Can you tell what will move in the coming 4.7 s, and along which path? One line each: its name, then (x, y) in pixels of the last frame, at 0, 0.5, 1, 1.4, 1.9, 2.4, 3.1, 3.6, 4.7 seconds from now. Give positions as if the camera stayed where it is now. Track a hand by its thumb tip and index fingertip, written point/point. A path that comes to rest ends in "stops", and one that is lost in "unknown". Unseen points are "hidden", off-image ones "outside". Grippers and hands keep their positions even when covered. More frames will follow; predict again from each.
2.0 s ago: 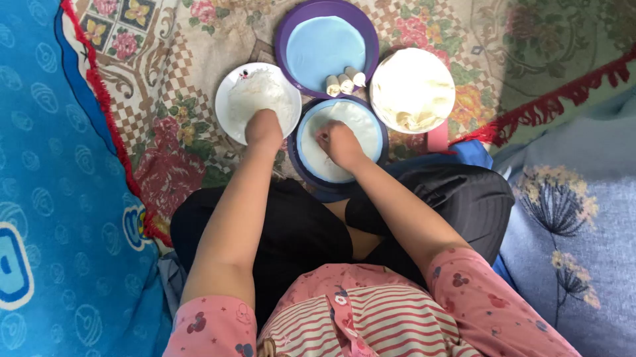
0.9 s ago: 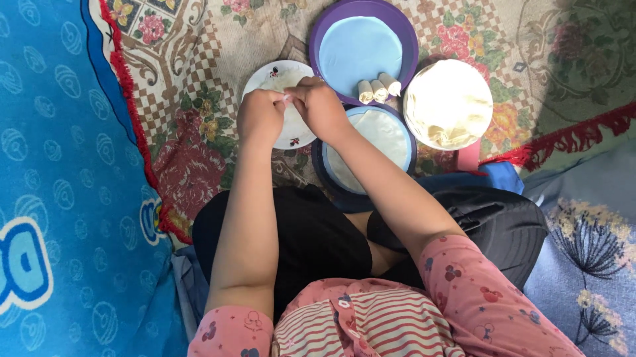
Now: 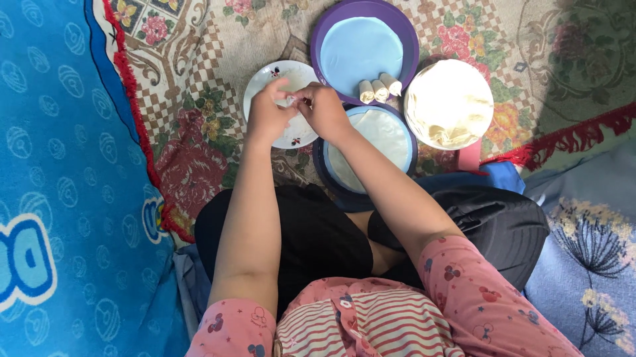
small bunch of white noodles: (291, 99) (300, 111) (302, 100) (325, 107) (381, 146) (372, 167) (373, 170) stops
left hand: (299, 107)/(284, 84) (291, 122)/(294, 115) (308, 109)/(309, 106) (318, 110)/(320, 108) (371, 148)/(374, 144) (365, 169)/(364, 156) (372, 178)/(368, 169) (366, 186)/(368, 165) (367, 178)/(368, 167)
right hand: (298, 104)/(294, 102) (307, 111)/(304, 109) (307, 96)/(303, 96) (336, 109)/(332, 106) (388, 147)/(387, 143) (383, 173)/(382, 167) (381, 171)/(381, 168) (381, 183)/(375, 168) (383, 180)/(379, 170)

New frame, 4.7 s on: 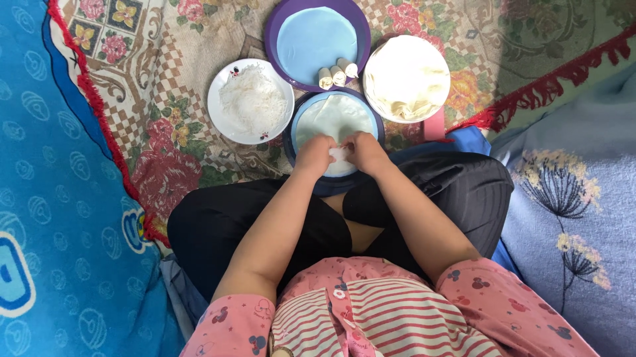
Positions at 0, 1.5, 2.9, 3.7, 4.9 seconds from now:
left hand: (334, 158)/(334, 147) (333, 159)/(331, 147) (331, 156)/(326, 152) (334, 160)/(331, 149) (329, 161)/(316, 162)

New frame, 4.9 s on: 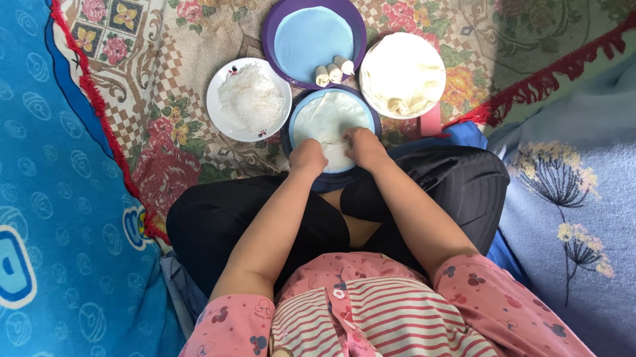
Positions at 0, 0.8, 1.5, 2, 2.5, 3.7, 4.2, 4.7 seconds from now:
left hand: (328, 159)/(315, 160) (326, 144)/(325, 145) (328, 145)/(332, 136) (330, 147)/(332, 145) (331, 146)/(333, 145) (320, 146)/(321, 140) (335, 159)/(322, 140) (333, 154)/(327, 147)
right hand: (346, 153)/(345, 138) (347, 152)/(339, 142) (346, 150)/(336, 127) (344, 150)/(340, 145) (346, 152)/(340, 137) (345, 145)/(340, 141) (343, 156)/(334, 146) (339, 154)/(336, 146)

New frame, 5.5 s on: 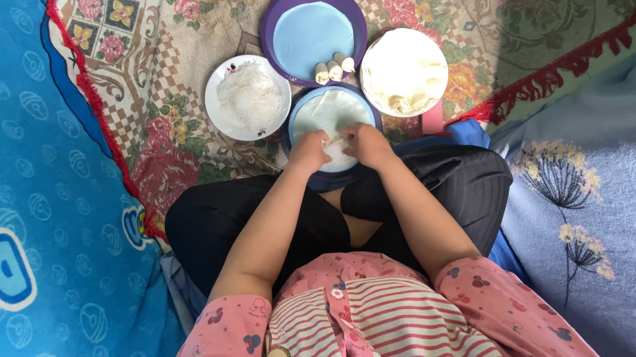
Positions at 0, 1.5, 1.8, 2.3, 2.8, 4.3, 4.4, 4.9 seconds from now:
left hand: (331, 157)/(326, 141) (335, 158)/(330, 148) (332, 154)/(330, 145) (330, 154)/(328, 141) (335, 141)/(334, 142) (334, 153)/(331, 146) stops

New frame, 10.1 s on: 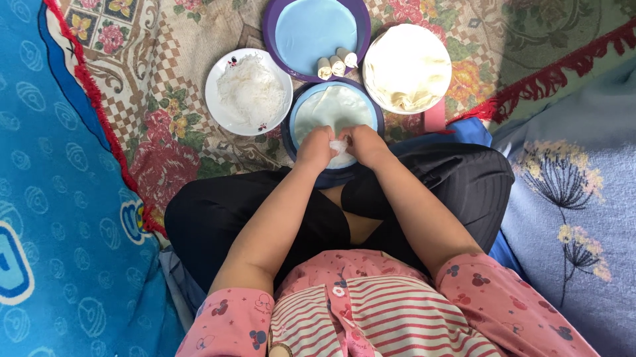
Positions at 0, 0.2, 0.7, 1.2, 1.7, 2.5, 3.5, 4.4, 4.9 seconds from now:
left hand: (337, 150)/(331, 140) (334, 150)/(331, 142) (336, 153)/(331, 136) (334, 153)/(331, 141) (335, 151)/(331, 134) (334, 140)/(332, 142) (366, 152)/(359, 150) (354, 146)/(352, 145) (351, 145)/(349, 145)
right hand: (348, 150)/(341, 141) (349, 145)/(345, 143) (351, 153)/(345, 135) (346, 148)/(339, 140) (345, 156)/(342, 140) (345, 137)/(343, 139) (348, 97)/(350, 86) (339, 88)/(341, 86) (345, 87)/(339, 81)

